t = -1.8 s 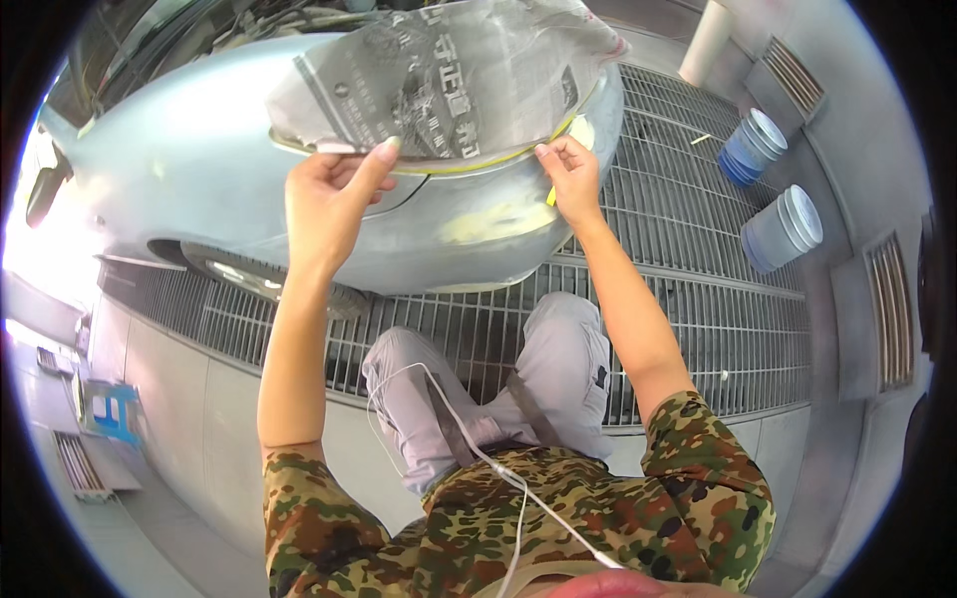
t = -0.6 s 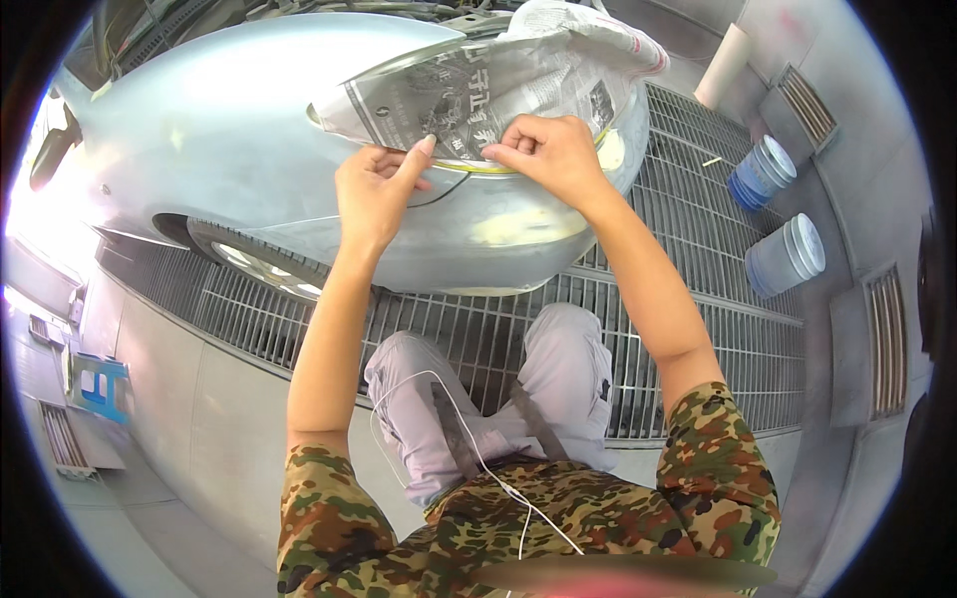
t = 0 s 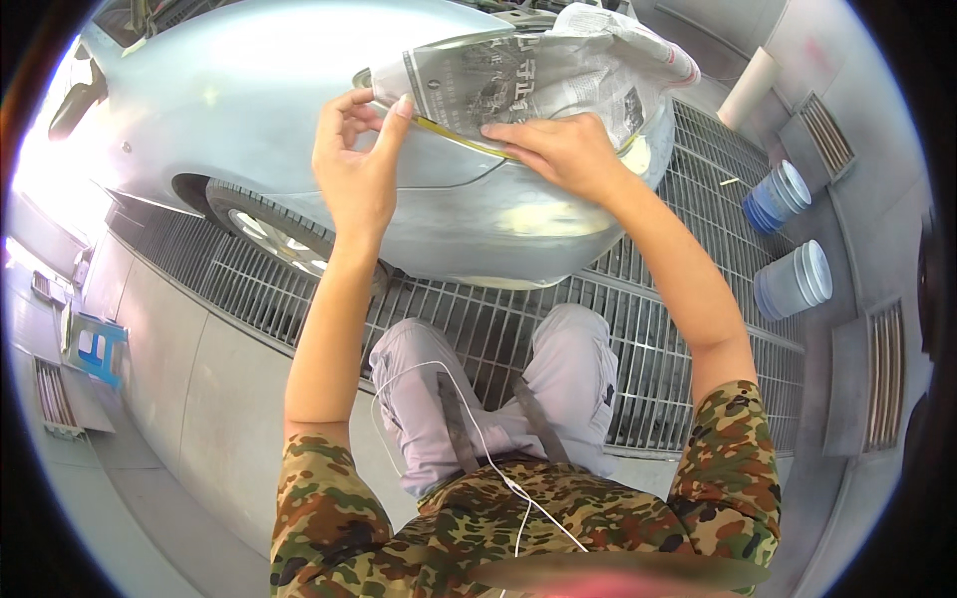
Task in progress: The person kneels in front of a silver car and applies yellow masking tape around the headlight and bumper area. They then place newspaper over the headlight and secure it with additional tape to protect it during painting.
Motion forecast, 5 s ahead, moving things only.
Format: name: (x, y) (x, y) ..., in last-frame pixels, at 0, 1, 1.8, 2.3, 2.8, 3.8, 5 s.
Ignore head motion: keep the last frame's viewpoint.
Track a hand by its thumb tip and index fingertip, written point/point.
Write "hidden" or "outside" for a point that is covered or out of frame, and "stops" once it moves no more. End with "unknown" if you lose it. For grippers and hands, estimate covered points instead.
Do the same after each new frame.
newspaper sheet: (535, 81) (522, 84) (535, 82) (535, 81) (532, 85) (552, 94) (560, 66)
left hand: (406, 106)/(366, 87) (404, 91)/(402, 88) (401, 101)/(391, 101) (401, 121)/(374, 91) (463, 167)/(477, 123) (498, 170)/(520, 133) (413, 107)/(408, 107)
right hand: (508, 152)/(490, 133) (515, 155)/(477, 136) (509, 162)/(478, 138) (493, 157)/(444, 128) (530, 166)/(490, 143) (615, 163)/(645, 168) (481, 125)/(434, 91)

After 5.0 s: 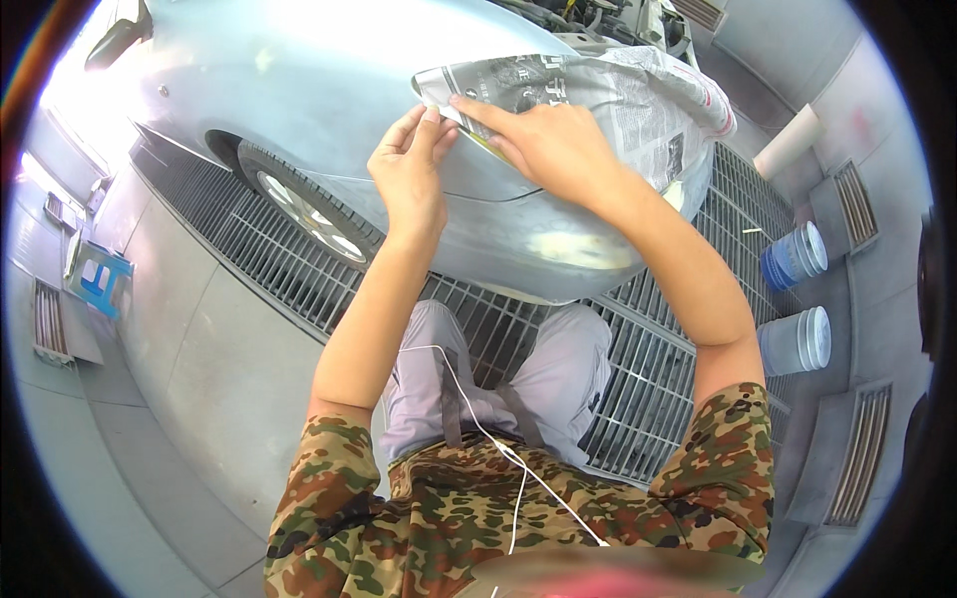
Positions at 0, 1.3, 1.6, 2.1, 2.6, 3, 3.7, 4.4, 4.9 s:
newspaper sheet: (595, 105) (586, 90) (589, 87) (582, 89) (574, 94) (576, 89) (586, 97) (576, 99) (586, 90)
left hand: (432, 110)/(428, 106) (430, 85)/(436, 85) (429, 81)/(432, 85) (428, 82)/(423, 88) (437, 122)/(446, 85) (450, 151)/(472, 108) (469, 174)/(502, 125) (449, 168)/(467, 110) (457, 157)/(459, 101)
right hand: (497, 145)/(458, 99) (487, 132)/(445, 89) (486, 130)/(443, 89) (492, 121)/(441, 92) (490, 129)/(450, 94) (522, 107)/(505, 81) (529, 149)/(556, 153) (643, 182)/(654, 192) (507, 141)/(524, 138)

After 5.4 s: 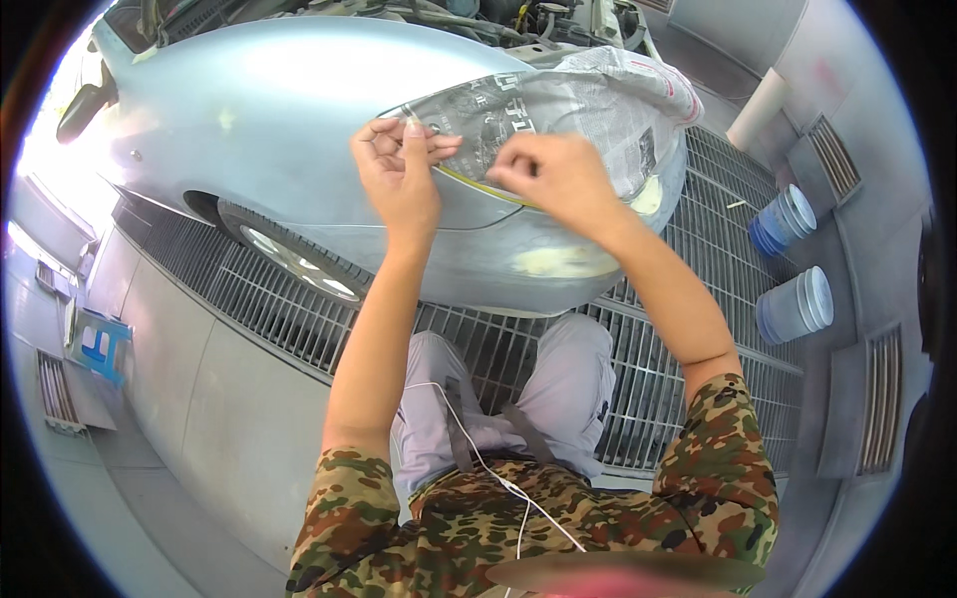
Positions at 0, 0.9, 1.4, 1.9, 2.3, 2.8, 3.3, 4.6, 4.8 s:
newspaper sheet: (556, 120) (548, 149) (542, 149) (545, 150) (545, 146) stops
left hand: (413, 123)/(397, 113) (410, 125)/(403, 109) (407, 124)/(393, 113) (411, 125)/(397, 111) (411, 125)/(398, 109) (442, 129)/(417, 106) (432, 138)/(408, 109) (430, 123)/(419, 121) (426, 123)/(415, 121)
right hand: (497, 167)/(508, 161) (511, 97)/(504, 87) (495, 104)/(488, 89) (476, 99)/(469, 92) (461, 100)/(459, 92) (449, 110)/(443, 97) (446, 108)/(441, 101) (490, 106)/(478, 92) (498, 108)/(482, 93)

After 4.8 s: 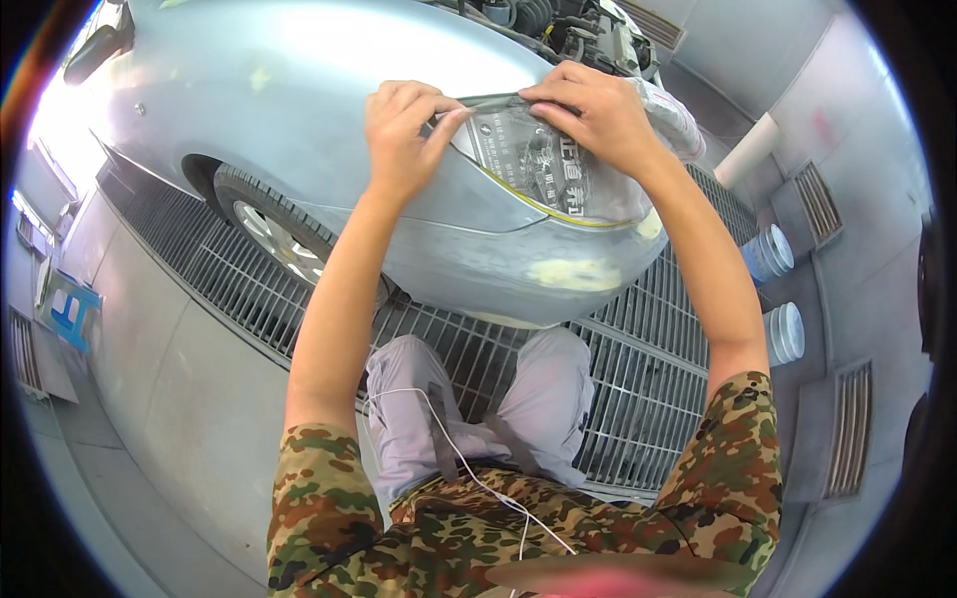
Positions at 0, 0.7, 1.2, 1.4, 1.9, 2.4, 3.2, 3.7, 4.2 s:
left hand: (465, 115)/(455, 111) (467, 107)/(456, 103) (465, 104)/(447, 102) (466, 112)/(451, 97) (458, 111)/(458, 103) (460, 114)/(460, 101) (459, 106)/(452, 103) (458, 104)/(445, 106) (484, 141)/(477, 111)
right hand: (540, 113)/(527, 96) (516, 109)/(519, 98) (515, 97)/(524, 94) (514, 99)/(522, 94) (510, 102)/(513, 95) (498, 102)/(508, 95) (500, 98)/(506, 92) (498, 94)/(510, 88) (496, 91)/(510, 88)

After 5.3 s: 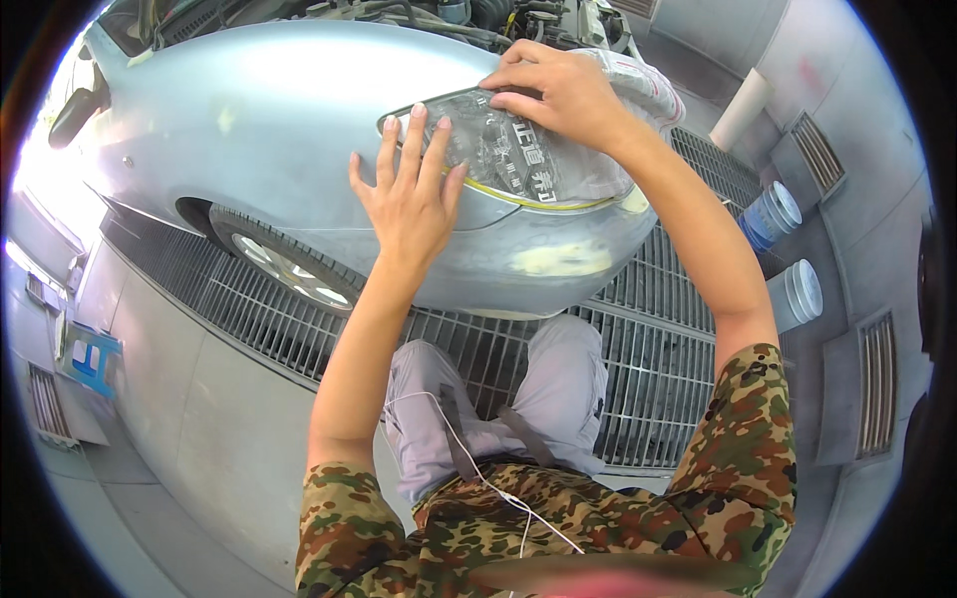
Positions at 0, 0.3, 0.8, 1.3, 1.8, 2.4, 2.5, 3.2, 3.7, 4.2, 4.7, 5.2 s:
right hand: (498, 104)/(491, 87) (494, 98)/(498, 91) (523, 95)/(515, 81) (527, 93)/(521, 88) (546, 84)/(535, 74) (536, 93)/(531, 85) (532, 94)/(531, 86) (508, 91)/(514, 88) (493, 96)/(499, 87) (476, 98)/(499, 91) (477, 95)/(498, 87) (530, 90)/(535, 82)

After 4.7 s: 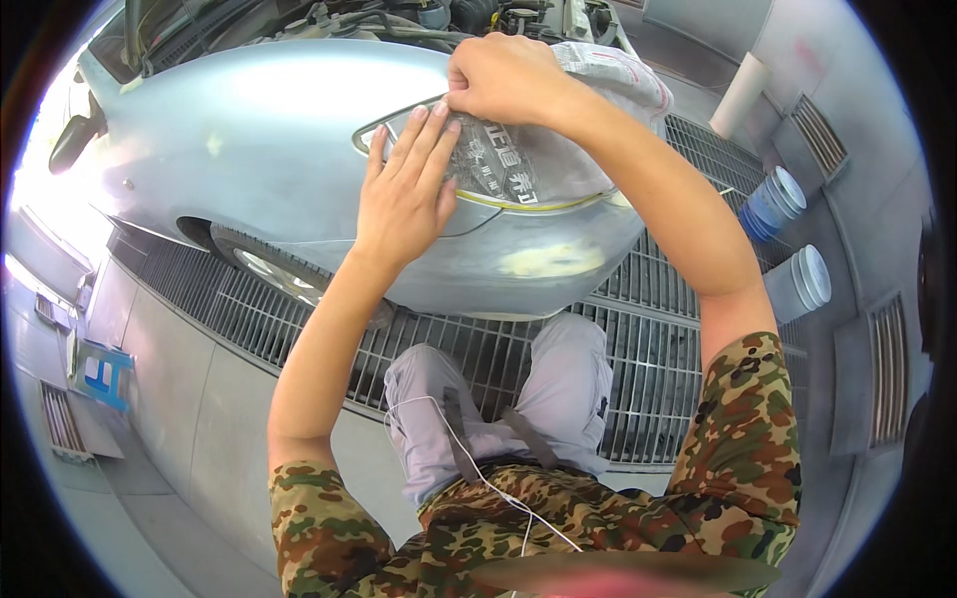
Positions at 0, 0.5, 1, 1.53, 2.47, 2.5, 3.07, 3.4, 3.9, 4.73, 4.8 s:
newspaper sheet: (523, 129) (521, 131) (521, 132) (521, 142) (558, 134) (558, 131) (562, 120) (565, 110) (570, 119) (575, 128) (575, 127)
left hand: (446, 181)/(451, 125) (463, 182)/(468, 128) (464, 191)/(467, 134) (461, 205)/(460, 144) (509, 239)/(456, 177) (521, 228)/(455, 175) (504, 168)/(417, 172) (511, 158)/(419, 168) unknown
right hand: (452, 100)/(473, 91) (504, 90)/(511, 82) (521, 91)/(526, 82) (511, 92)/(537, 81) (507, 141)/(513, 131) (507, 143)/(513, 133) (525, 104)/(529, 101) (545, 75)/(524, 63) (537, 91)/(526, 89) (639, 122)/(632, 103) (655, 122)/(651, 106)

